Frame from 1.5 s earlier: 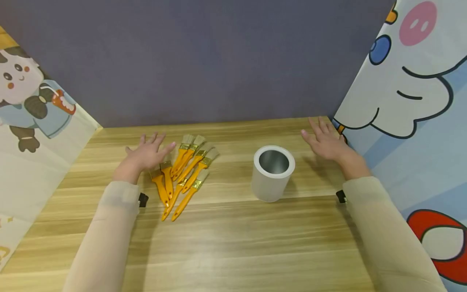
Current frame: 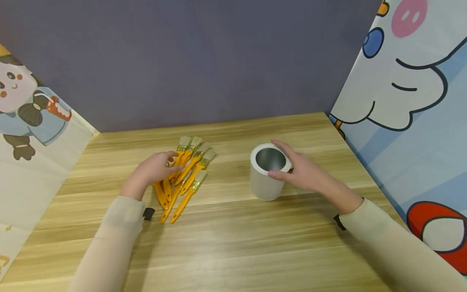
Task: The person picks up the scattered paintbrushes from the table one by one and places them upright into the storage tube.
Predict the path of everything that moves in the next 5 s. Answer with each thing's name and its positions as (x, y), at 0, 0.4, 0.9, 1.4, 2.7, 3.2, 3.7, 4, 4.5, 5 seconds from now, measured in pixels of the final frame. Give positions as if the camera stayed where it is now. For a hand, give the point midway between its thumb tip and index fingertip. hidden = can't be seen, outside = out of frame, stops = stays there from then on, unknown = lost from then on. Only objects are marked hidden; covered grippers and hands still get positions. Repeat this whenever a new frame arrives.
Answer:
orange-handled paintbrush: (186, 158) (186, 158) (186, 158) (187, 159) (195, 118) (226, 111) (257, 137) (258, 148) (257, 154) (260, 156)
left hand: (181, 160) (182, 154) (192, 146) (192, 151) (199, 115) (226, 106) (259, 130) (260, 142) (258, 151) (263, 153)

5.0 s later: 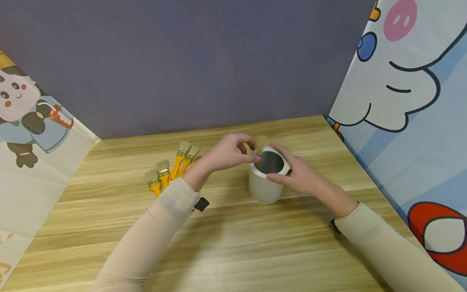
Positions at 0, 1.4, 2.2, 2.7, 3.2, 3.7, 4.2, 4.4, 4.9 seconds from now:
orange-handled paintbrush: (190, 169) (190, 169) (189, 170) (189, 169) (190, 161) (193, 141) (205, 129) (209, 128) (221, 126)
left hand: (261, 156) (203, 147) (202, 160) (201, 159) (198, 153) (200, 132) (208, 121) (213, 120) (225, 118)

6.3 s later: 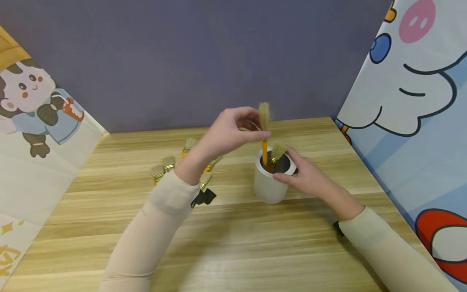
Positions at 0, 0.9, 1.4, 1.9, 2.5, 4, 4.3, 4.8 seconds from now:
orange-handled paintbrush: (265, 138) (267, 158) (278, 169) stops
orange-handled paintbrush: (202, 171) (202, 171) (202, 171) (202, 171) (202, 171) (201, 168) (203, 155) (208, 143)
left hand: (269, 129) (269, 153) (262, 146) (232, 137) (213, 147) (211, 160) (211, 144) (215, 129)

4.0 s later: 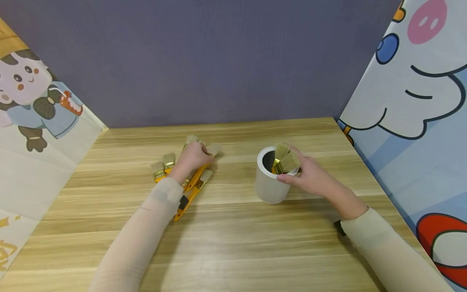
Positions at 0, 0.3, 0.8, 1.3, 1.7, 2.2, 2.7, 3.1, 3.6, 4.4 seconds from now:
orange-handled paintbrush: (202, 166) (205, 154) (210, 141) (214, 132) (217, 129) (224, 123) (247, 115) (269, 119) (275, 139) (273, 154)
left hand: (212, 159) (212, 142) (217, 127) (221, 120) (222, 118) (230, 112) (253, 104) (274, 102) (280, 119) (281, 143)

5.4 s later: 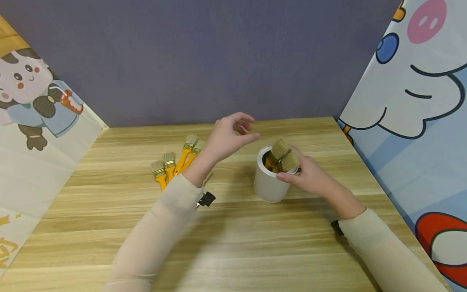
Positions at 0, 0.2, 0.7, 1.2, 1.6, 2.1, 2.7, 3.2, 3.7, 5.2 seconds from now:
orange-handled paintbrush: (162, 182) (162, 182) (162, 182) (162, 182) (161, 183) (148, 182) (145, 176) (149, 158) (193, 141) (274, 138)
left hand: (259, 128) (241, 121) (201, 123) (168, 157) (159, 176) (153, 177) (148, 172) (157, 154) (201, 132) (280, 129)

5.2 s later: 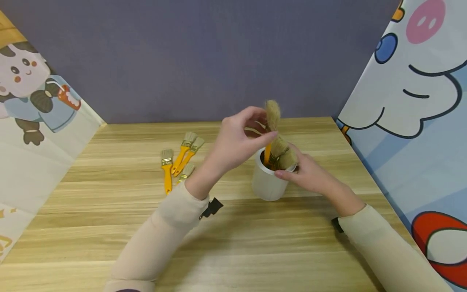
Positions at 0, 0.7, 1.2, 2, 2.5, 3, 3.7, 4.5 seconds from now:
orange-handled paintbrush: (271, 135) (274, 152) (273, 162) stops
left hand: (277, 126) (279, 143) (276, 144) (217, 137) (183, 157) (184, 178) (190, 178) (189, 180)

